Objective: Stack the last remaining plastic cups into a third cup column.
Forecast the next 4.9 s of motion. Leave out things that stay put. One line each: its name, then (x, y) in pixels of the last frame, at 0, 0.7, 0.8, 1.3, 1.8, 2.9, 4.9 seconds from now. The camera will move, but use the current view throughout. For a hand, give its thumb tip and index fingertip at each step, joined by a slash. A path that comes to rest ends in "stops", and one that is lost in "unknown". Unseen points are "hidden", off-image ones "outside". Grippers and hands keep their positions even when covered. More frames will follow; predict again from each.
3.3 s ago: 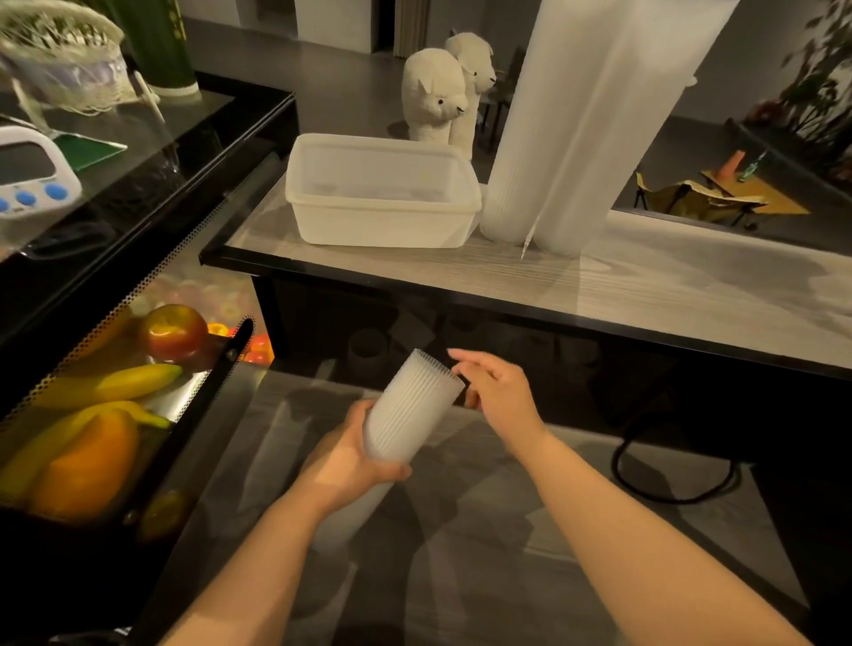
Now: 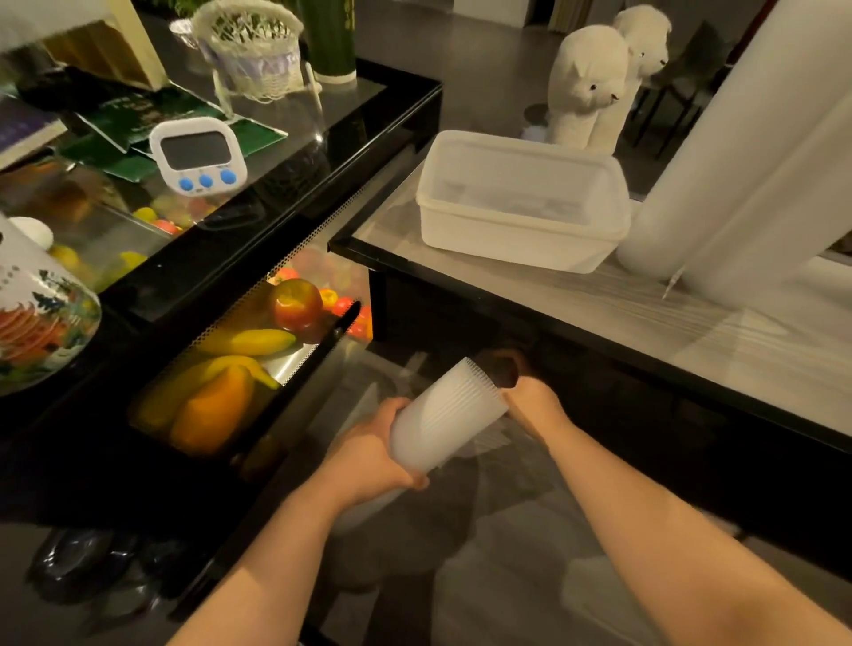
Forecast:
stack of ribbed translucent plastic cups: (415, 446) (456, 469) (457, 467) (456, 465) (447, 452) (414, 443) (575, 512)
ribbed translucent plastic cup: (497, 370) (573, 411) (576, 408) (565, 409) hidden hidden hidden
left hand: (425, 480)/(410, 397) (458, 514)/(455, 419) (460, 511)/(457, 417) (460, 512)/(458, 419) (458, 491)/(450, 405) (427, 476)/(415, 398) (577, 559)/(588, 459)
right hand: (503, 380)/(515, 381) (578, 419)/(563, 421) (578, 420)/(559, 417) (567, 417)/(549, 419) (518, 398)/(507, 417) (512, 394)/(531, 408) unknown

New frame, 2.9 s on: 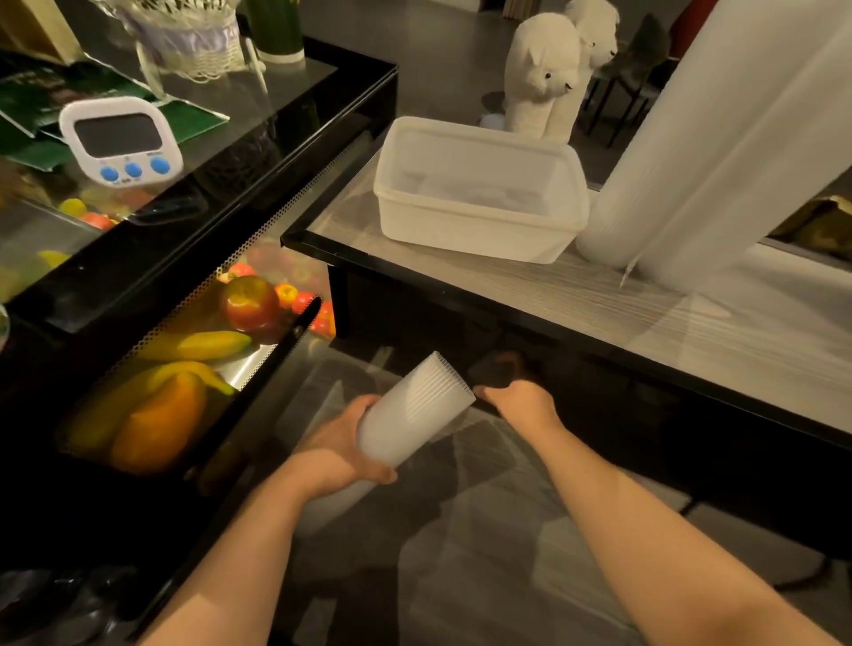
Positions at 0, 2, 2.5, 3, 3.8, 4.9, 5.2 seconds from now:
stack of ribbed translucent plastic cups: (382, 442) (544, 500) (542, 485) (528, 492) (569, 535) (524, 496) (522, 489)
left hand: (397, 475)/(381, 396) (547, 545)/(554, 447) (543, 530)/(544, 439) (533, 538)/(531, 439) (554, 590)/(569, 481) (522, 531)/(528, 438) (521, 523)/(525, 432)

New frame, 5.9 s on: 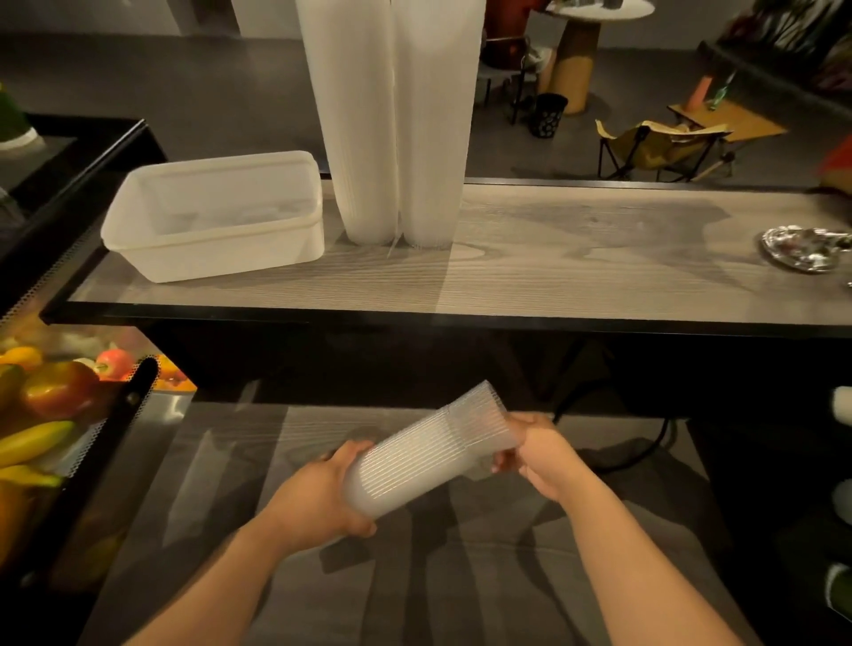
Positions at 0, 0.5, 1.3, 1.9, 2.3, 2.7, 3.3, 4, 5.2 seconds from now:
stack of ribbed translucent plastic cups: (382, 482) (384, 490) (349, 493) (341, 497) (344, 495) (346, 493) (350, 482) (326, 465) (315, 476)
ribbed translucent plastic cup: hidden hidden hidden (474, 360) (455, 408) (451, 417) hidden hidden hidden
left hand: (378, 524)/(373, 434) (383, 539)/(377, 441) (347, 531)/(342, 450) (338, 540)/(334, 458) (338, 539)/(336, 453) (347, 535)/(341, 448) (351, 528)/(341, 440) (325, 508)/(311, 430) (311, 524)/(299, 438)
right hand: (486, 416)/(481, 425) (461, 440)/(445, 442) (450, 348)/(469, 329) (491, 365)/(498, 365) (470, 423)/(454, 405) (463, 428)/(446, 414) (454, 420)/(427, 395) (421, 337)/(424, 338) (431, 390)/(429, 360)

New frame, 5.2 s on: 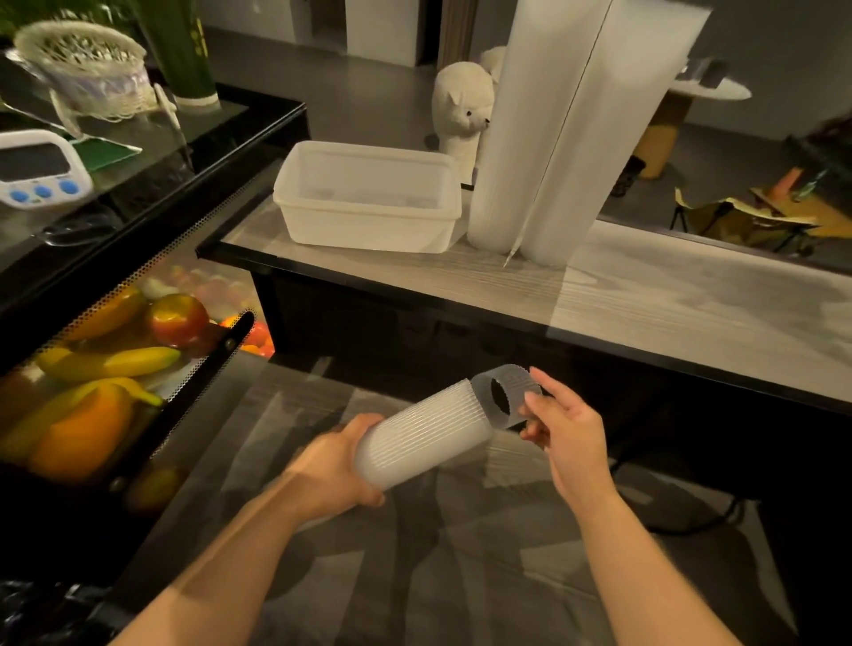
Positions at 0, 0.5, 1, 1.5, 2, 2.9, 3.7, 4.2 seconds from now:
stack of ribbed translucent plastic cups: (393, 456) (388, 449) (376, 438) (361, 440) (384, 450) (410, 464) (366, 444) (368, 451)
ribbed translucent plastic cup: hidden hidden hidden hidden (495, 368) (504, 416) hidden hidden
left hand: (384, 501)/(383, 416) (380, 494)/(378, 413) (368, 481)/(359, 401) (355, 480)/(342, 401) (376, 500)/(373, 417) (400, 513)/(400, 424) (350, 486)/(349, 406) (358, 498)/(354, 417)
right hand: (528, 399)/(531, 370) (485, 403)/(475, 378) (483, 366)/(486, 363) (492, 374)/(488, 365) (519, 380)/(516, 377) (528, 424)/(516, 396) (460, 356)/(456, 343) (461, 361)/(457, 357)

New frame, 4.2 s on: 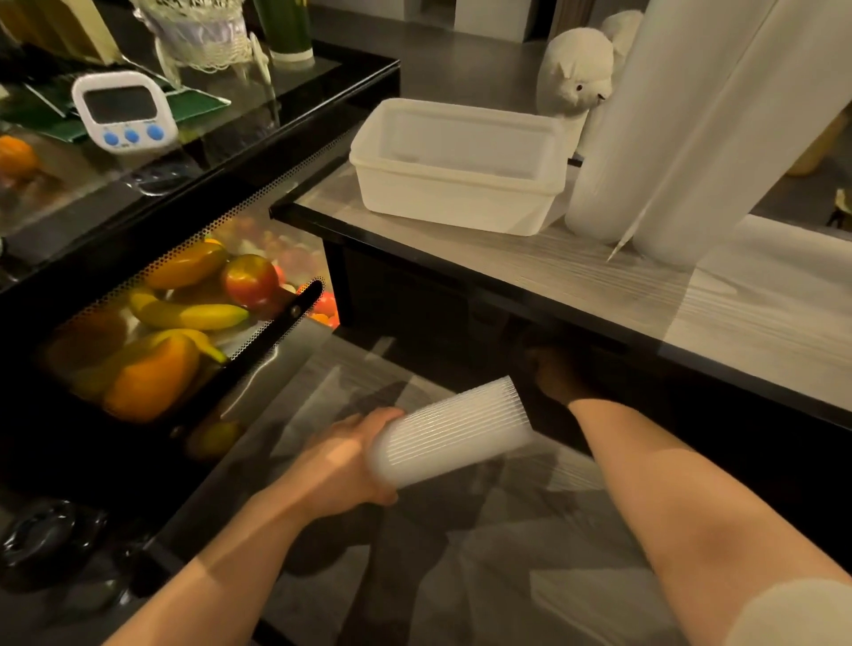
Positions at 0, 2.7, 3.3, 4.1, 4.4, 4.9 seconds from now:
stack of ribbed translucent plastic cups: (417, 449) (357, 423) (383, 437) (368, 434) (374, 430) (385, 418)
ribbed translucent plastic cup: hidden (477, 321) (508, 378) (518, 372) (510, 368) hidden
left hand: (399, 498)/(406, 409) (343, 476)/(350, 391) (358, 495)/(366, 394) (343, 489)/(358, 392) (349, 483)/(363, 390) (365, 463)/(372, 381)
right hand: (535, 365)/(530, 359) (498, 306)/(517, 315) (527, 374)/(538, 343) (512, 388)/(498, 385) (498, 373)/(484, 375) (462, 378)/(450, 375)

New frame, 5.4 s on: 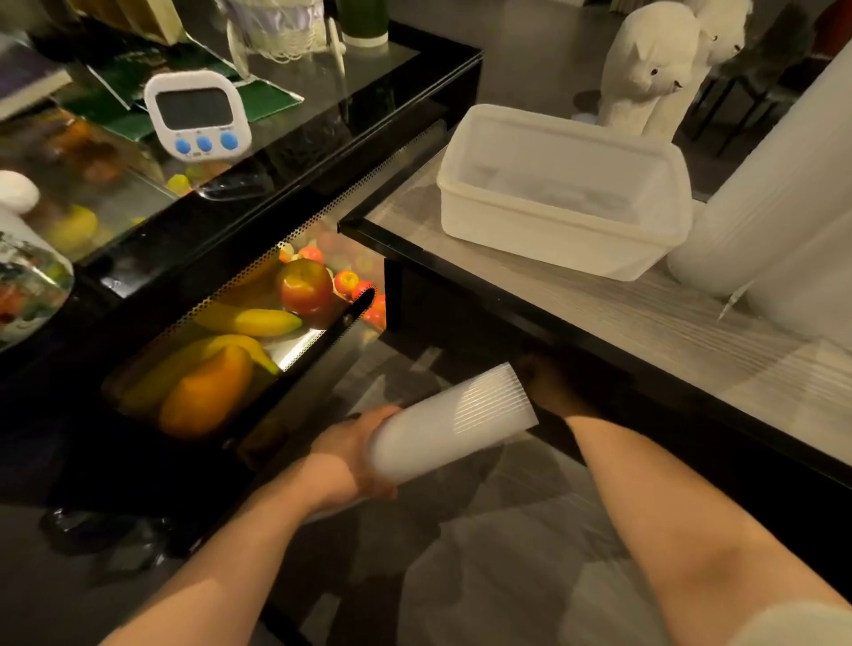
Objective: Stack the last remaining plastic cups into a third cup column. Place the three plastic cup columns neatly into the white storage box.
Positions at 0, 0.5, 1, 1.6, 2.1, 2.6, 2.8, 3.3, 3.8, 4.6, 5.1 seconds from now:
stack of ribbed translucent plastic cups: (419, 440) (426, 454) (449, 469) (446, 474) (500, 491) (801, 439) outside outside outside outside outside
ribbed translucent plastic cup: hidden (570, 387) (614, 438) hidden hidden hidden hidden hidden hidden hidden hidden
left hand: (396, 492)/(398, 401) (403, 506)/(413, 410) (418, 519)/(437, 413) (425, 530)/(440, 426) (483, 543)/(490, 419) (805, 591)/(763, 359) outside outside outside outside outside
right hand: (524, 376)/(523, 371) (614, 397)/(617, 407) (650, 439)/(651, 414) (602, 457)/(600, 416) (684, 434)/(700, 379) unknown

